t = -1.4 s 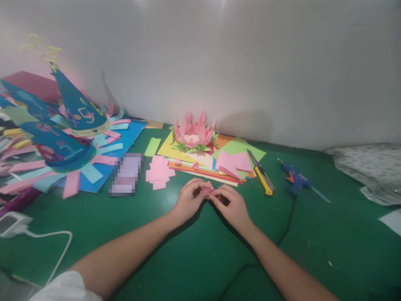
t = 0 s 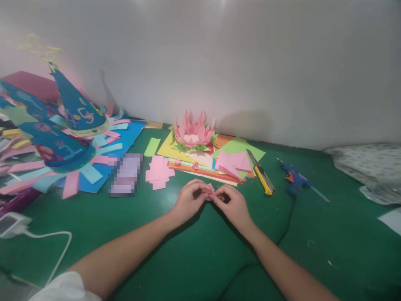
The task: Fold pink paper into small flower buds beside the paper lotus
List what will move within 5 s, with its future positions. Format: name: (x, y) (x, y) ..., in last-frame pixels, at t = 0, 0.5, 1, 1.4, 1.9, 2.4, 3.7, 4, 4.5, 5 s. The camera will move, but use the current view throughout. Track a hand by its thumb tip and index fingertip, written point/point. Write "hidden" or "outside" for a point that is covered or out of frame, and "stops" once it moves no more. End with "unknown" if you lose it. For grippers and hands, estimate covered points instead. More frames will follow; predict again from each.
left hand: (209, 194)/(212, 191) (208, 194)/(212, 191) (209, 192)/(211, 189) (210, 192)/(207, 191) (209, 189)/(205, 188) (208, 188)/(204, 189) (213, 192)/(209, 191) stops
right hand: (212, 194)/(215, 199) (211, 194)/(213, 195) (211, 193)/(211, 196) (208, 197)/(210, 197) (209, 198)/(210, 199) (209, 199)/(207, 199) (209, 197)/(211, 202) (210, 196)/(214, 202) (210, 196)/(216, 202) (212, 195)/(219, 201)

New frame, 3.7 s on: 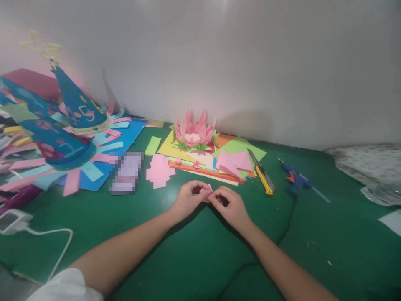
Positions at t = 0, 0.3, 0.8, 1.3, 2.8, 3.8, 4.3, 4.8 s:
left hand: (214, 191)/(209, 190) (214, 192)/(210, 191) (214, 191)/(210, 191) (215, 196)/(212, 190) (212, 194)/(210, 185) (215, 196)/(211, 181) (209, 188)/(210, 187) (207, 187)/(209, 184)
right hand: (210, 197)/(211, 201) (211, 196)/(215, 201) (211, 195)/(216, 202) (213, 194)/(220, 200) (212, 195)/(219, 192) (218, 191)/(222, 187) (217, 192)/(217, 184) (217, 192)/(213, 182)

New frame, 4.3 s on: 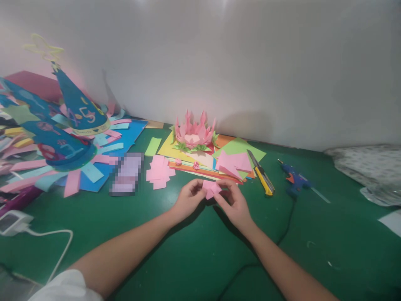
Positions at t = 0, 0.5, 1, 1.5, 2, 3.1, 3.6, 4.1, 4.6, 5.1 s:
left hand: (209, 189)/(210, 188) (207, 187)/(208, 184) (206, 189)/(209, 188) (209, 193)/(212, 196) (209, 193)/(211, 198) (211, 193)/(211, 193) (213, 197)/(211, 195) (211, 194)/(211, 198) (211, 194)/(211, 194) (209, 192)/(201, 188)
right hand: (216, 193)/(217, 185) (217, 193)/(213, 183) (217, 192)/(217, 193) (219, 192)/(216, 193) (216, 193)/(214, 194) (213, 194)/(217, 188) stops

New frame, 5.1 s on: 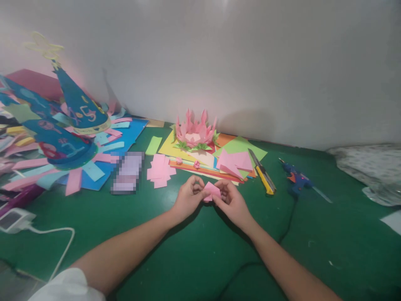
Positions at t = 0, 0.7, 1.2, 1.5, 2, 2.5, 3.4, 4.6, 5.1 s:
left hand: (210, 191)/(202, 187) (208, 190)/(202, 188) (206, 189)/(212, 192) (208, 191)/(212, 191) (210, 193)/(212, 190) (210, 196)/(214, 191) (213, 197)/(212, 190) (216, 192)/(211, 193) (214, 189)/(209, 193)

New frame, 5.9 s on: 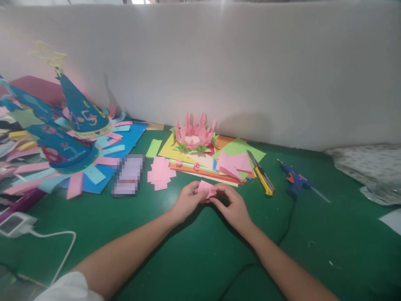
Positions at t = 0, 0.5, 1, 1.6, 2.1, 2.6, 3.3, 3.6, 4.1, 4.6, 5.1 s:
small folded pink paper: (207, 190) (207, 192) (208, 195) (210, 198) (210, 198) (209, 198) (206, 196) (206, 196) (212, 199) (208, 189) (209, 191)
left hand: (213, 189)/(209, 190) (209, 189)/(207, 193) (210, 190)/(206, 195) (211, 194)/(209, 198) (212, 194)/(210, 198) (212, 192)/(213, 196) (211, 191)/(209, 194) (212, 190)/(210, 194) (215, 196)/(213, 197) (210, 187)/(203, 190) (213, 192)/(204, 191)
right hand: (213, 197)/(212, 193) (213, 196)/(212, 192) (216, 193)/(215, 194) (218, 195)/(220, 197) (218, 195)/(220, 198) (216, 193)/(217, 195) (214, 194)/(216, 199) (216, 193)/(215, 200) (219, 192)/(219, 196) (219, 191)/(218, 185) (216, 195)/(214, 194)

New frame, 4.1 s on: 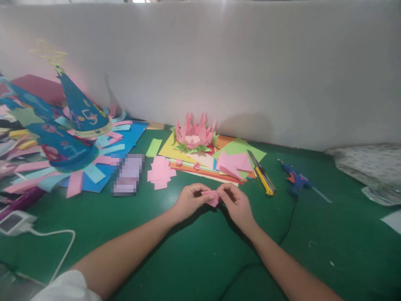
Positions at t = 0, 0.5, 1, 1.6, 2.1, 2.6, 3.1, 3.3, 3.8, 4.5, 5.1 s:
small folded pink paper: (212, 198) (209, 188) stops
left hand: (215, 196)/(213, 196) (210, 187)/(203, 189) (213, 191)/(204, 191) (209, 187)/(207, 188) (209, 186)/(205, 187) (209, 187)/(209, 185) (211, 191)/(208, 187) (212, 193)/(210, 189) (213, 194)/(209, 189) (213, 193)/(209, 191) (210, 194)/(200, 187)
right hand: (219, 191)/(219, 195) (219, 190)/(218, 184) (216, 194)/(215, 193) (216, 194)/(213, 197) (215, 195)/(212, 198) (216, 195)/(210, 197) (216, 193)/(215, 191) (214, 194)/(215, 198) (214, 194)/(216, 200) (215, 194)/(213, 189) (213, 197)/(210, 194)

